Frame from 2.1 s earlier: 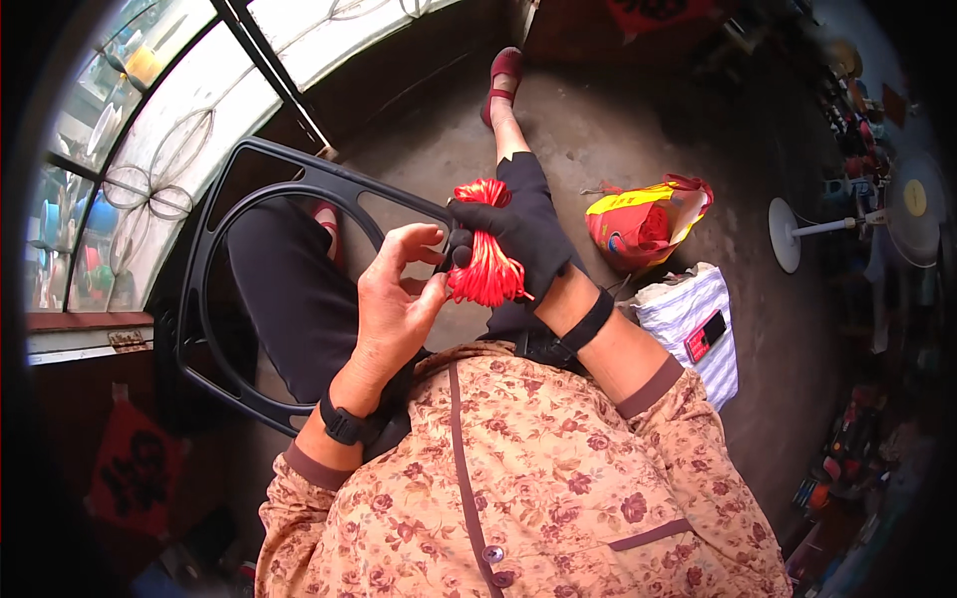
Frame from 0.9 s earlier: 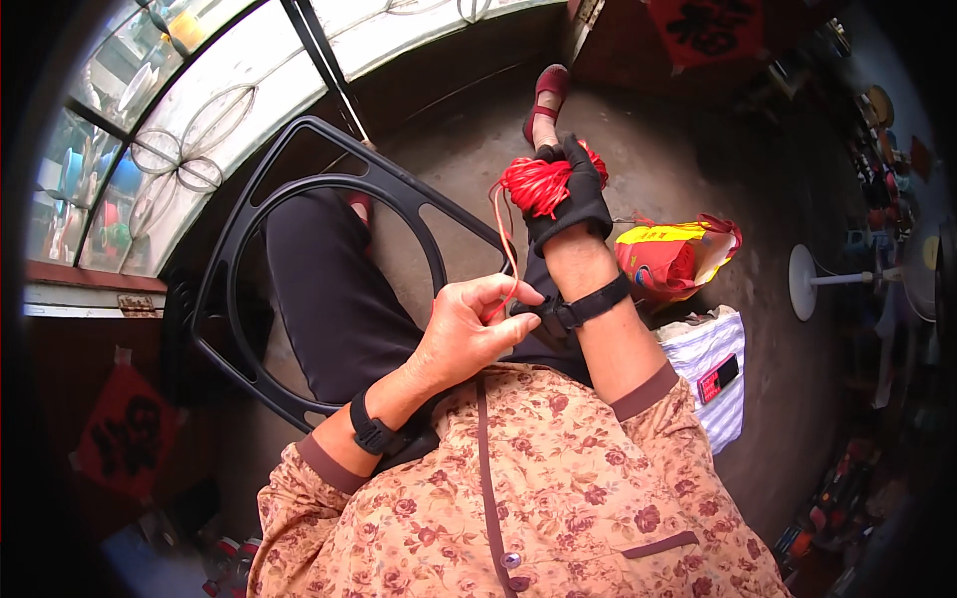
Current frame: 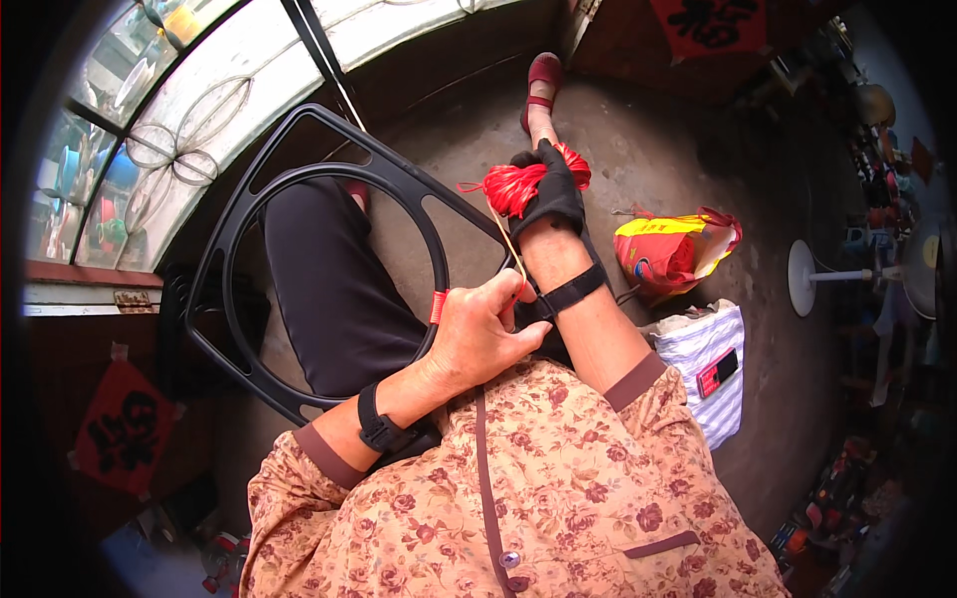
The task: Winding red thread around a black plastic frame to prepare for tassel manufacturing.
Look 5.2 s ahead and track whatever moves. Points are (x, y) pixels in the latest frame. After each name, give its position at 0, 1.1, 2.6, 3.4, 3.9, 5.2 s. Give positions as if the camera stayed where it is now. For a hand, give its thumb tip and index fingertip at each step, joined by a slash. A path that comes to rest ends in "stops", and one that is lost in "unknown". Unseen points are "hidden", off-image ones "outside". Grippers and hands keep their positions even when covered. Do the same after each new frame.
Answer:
bundle of red thread: (526, 182) (514, 161) (559, 160) (468, 148) (516, 179) (478, 200)
left hand: (540, 324)/(524, 303) (538, 320)/(519, 319) (545, 344)/(537, 285) (557, 316)/(556, 333) (564, 343)/(552, 347) (554, 314)/(544, 302)
right hand: (546, 142)/(539, 151) (489, 151)/(504, 152) (587, 124)/(570, 127) (460, 140)/(476, 135) (528, 122)/(521, 132) (507, 205)/(506, 192)

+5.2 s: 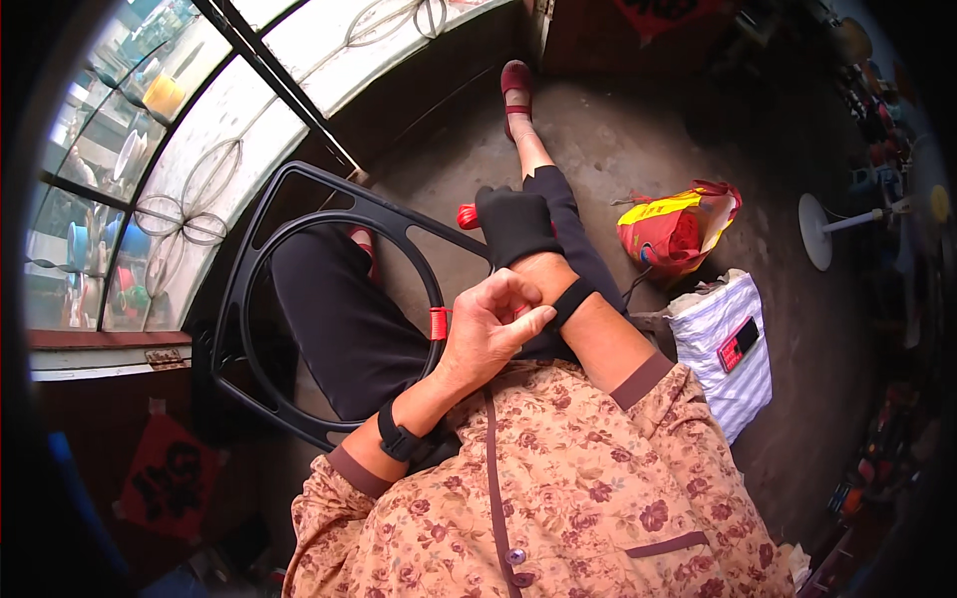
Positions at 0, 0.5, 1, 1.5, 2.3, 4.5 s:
bundle of red thread: (468, 217) (473, 211) (473, 244) (460, 244) (537, 202) (628, 298)
left hand: (549, 313)/(538, 303) (569, 335)/(565, 335) (531, 314)/(524, 312) (546, 341)/(537, 328) (569, 347)/(552, 367) (455, 320)/(460, 341)
right hand: (496, 217)/(493, 204) (501, 213)/(499, 205) (463, 164)/(435, 184) (450, 173)/(423, 190) (539, 152)/(535, 160) (616, 279)/(609, 268)

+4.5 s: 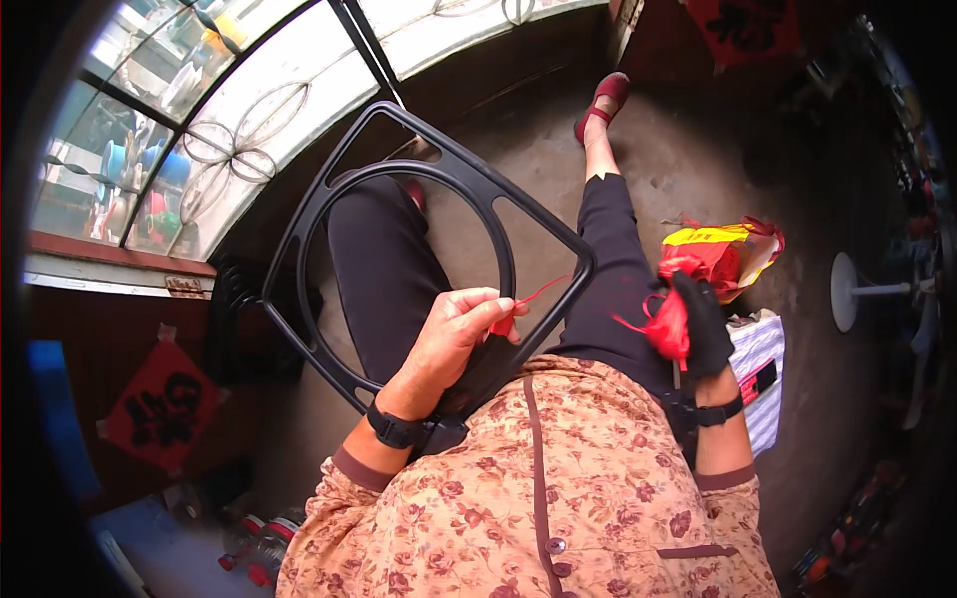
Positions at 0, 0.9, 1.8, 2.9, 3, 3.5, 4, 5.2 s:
bundle of red thread: (671, 314) (592, 316) (738, 321) (551, 299) (555, 298) (671, 282) (698, 300) (572, 289)
black plastic frame with ring: (413, 269) (454, 257) (415, 271) (443, 256) (447, 258) (431, 263) (429, 263) (419, 266)
left hand: (510, 300)/(510, 322) (546, 336)/(552, 346) (509, 308)/(506, 303) (533, 335)/(546, 324) (527, 328)/(536, 324) (507, 305)/(507, 314) (509, 305)/(513, 307) (544, 303)/(554, 317)
right hand: (663, 293)/(658, 282) (615, 289)/(517, 242) (759, 283)/(741, 282) (558, 246)/(495, 258) (576, 258)/(488, 255) (672, 246)/(640, 240) (708, 287)/(691, 263) (579, 270)/(553, 233)

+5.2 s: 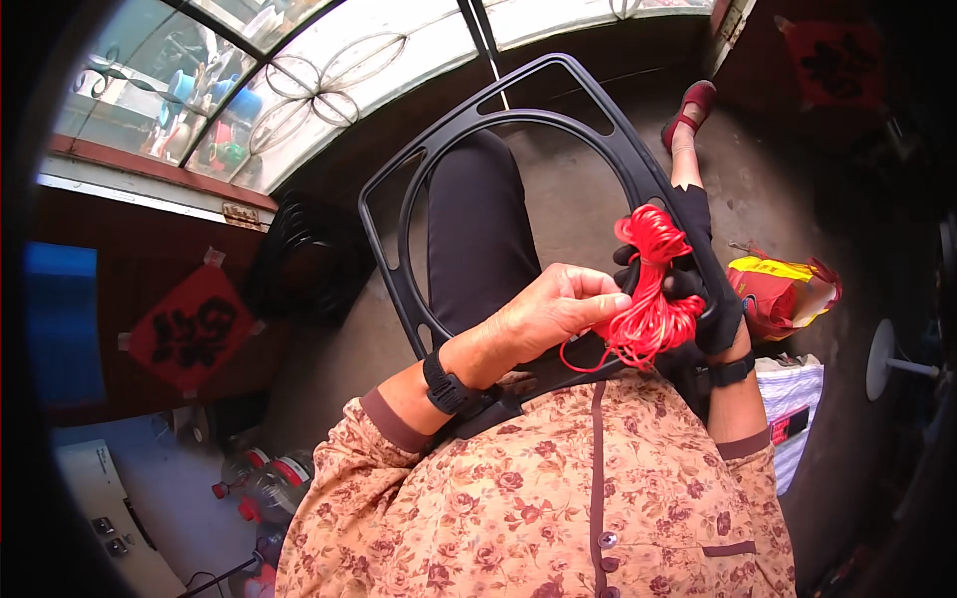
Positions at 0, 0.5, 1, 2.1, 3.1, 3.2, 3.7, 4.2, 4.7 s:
bundle of red thread: (652, 290) (649, 264) (744, 281) (767, 274) (647, 282) (658, 285) (683, 282) (789, 348) (707, 259)
black plastic frame with ring: (523, 232) (518, 229) (493, 234) (504, 235) (532, 232) (532, 231) (516, 230) stops
left hand: (625, 298)/(629, 313) (627, 268)/(630, 286) (601, 246)/(613, 264) (570, 251)/(565, 255) (621, 303)/(631, 304) (622, 303)/(630, 303) (600, 280)/(606, 293) (608, 281)/(613, 286) (608, 278)/(613, 292)
right hand: (665, 272)/(643, 230) (667, 245)/(656, 223) (773, 256)/(745, 235) (785, 270)/(777, 246) (669, 231)/(589, 234) (686, 242)/(594, 231) (703, 272)/(684, 252) (821, 320)/(795, 307) (708, 251)/(712, 241)

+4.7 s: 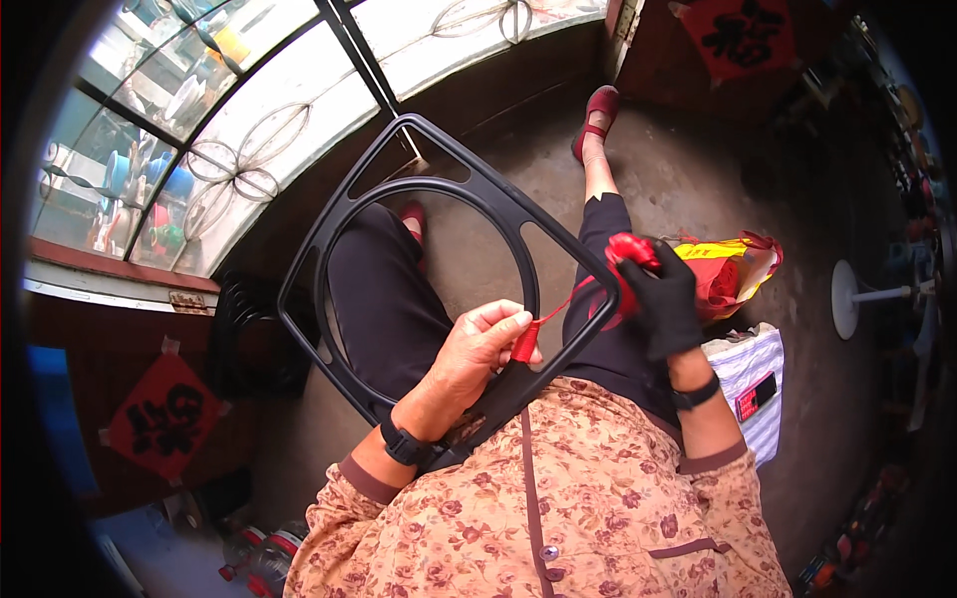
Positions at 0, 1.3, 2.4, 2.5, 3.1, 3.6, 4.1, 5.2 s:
bundle of red thread: (625, 266) (684, 334) (598, 260) (529, 261) (553, 317) (712, 311) (741, 326) (568, 318)
black plastic frame with ring: (431, 287) (427, 290) (435, 288) (445, 287) (423, 289) (411, 297) (418, 292) (433, 290)
left hand: (523, 312)/(532, 324) (520, 309)/(531, 317) (539, 327)/(548, 342) (548, 330)/(554, 347) (539, 334)/(547, 342) (516, 312)/(527, 325) (512, 304)/(522, 316) (537, 324)/(544, 334)
right hand: (625, 258)/(627, 247) (700, 288)/(666, 303) (631, 236)/(615, 228) (575, 244)/(553, 233) (568, 304)/(529, 267) (743, 290)/(726, 267) (745, 293)/(730, 275) (577, 313)/(553, 281)

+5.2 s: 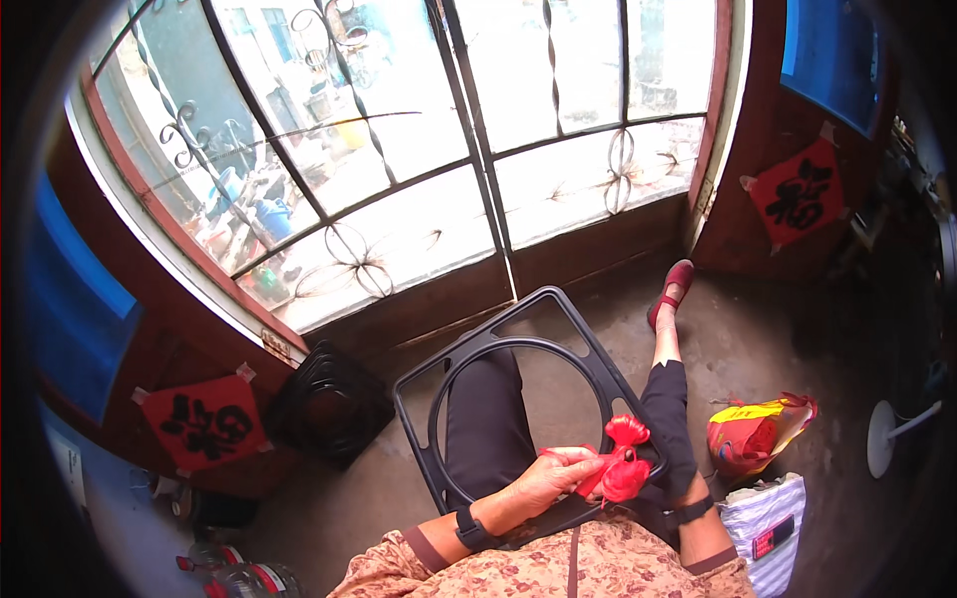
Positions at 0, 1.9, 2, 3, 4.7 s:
bundle of red thread: (624, 457) (651, 460) (704, 453) (733, 471) (745, 472)
right hand: (631, 454)/(617, 428) (656, 457)/(655, 437) (724, 441)/(708, 431) (744, 443)/(727, 445) (774, 440)/(746, 432)

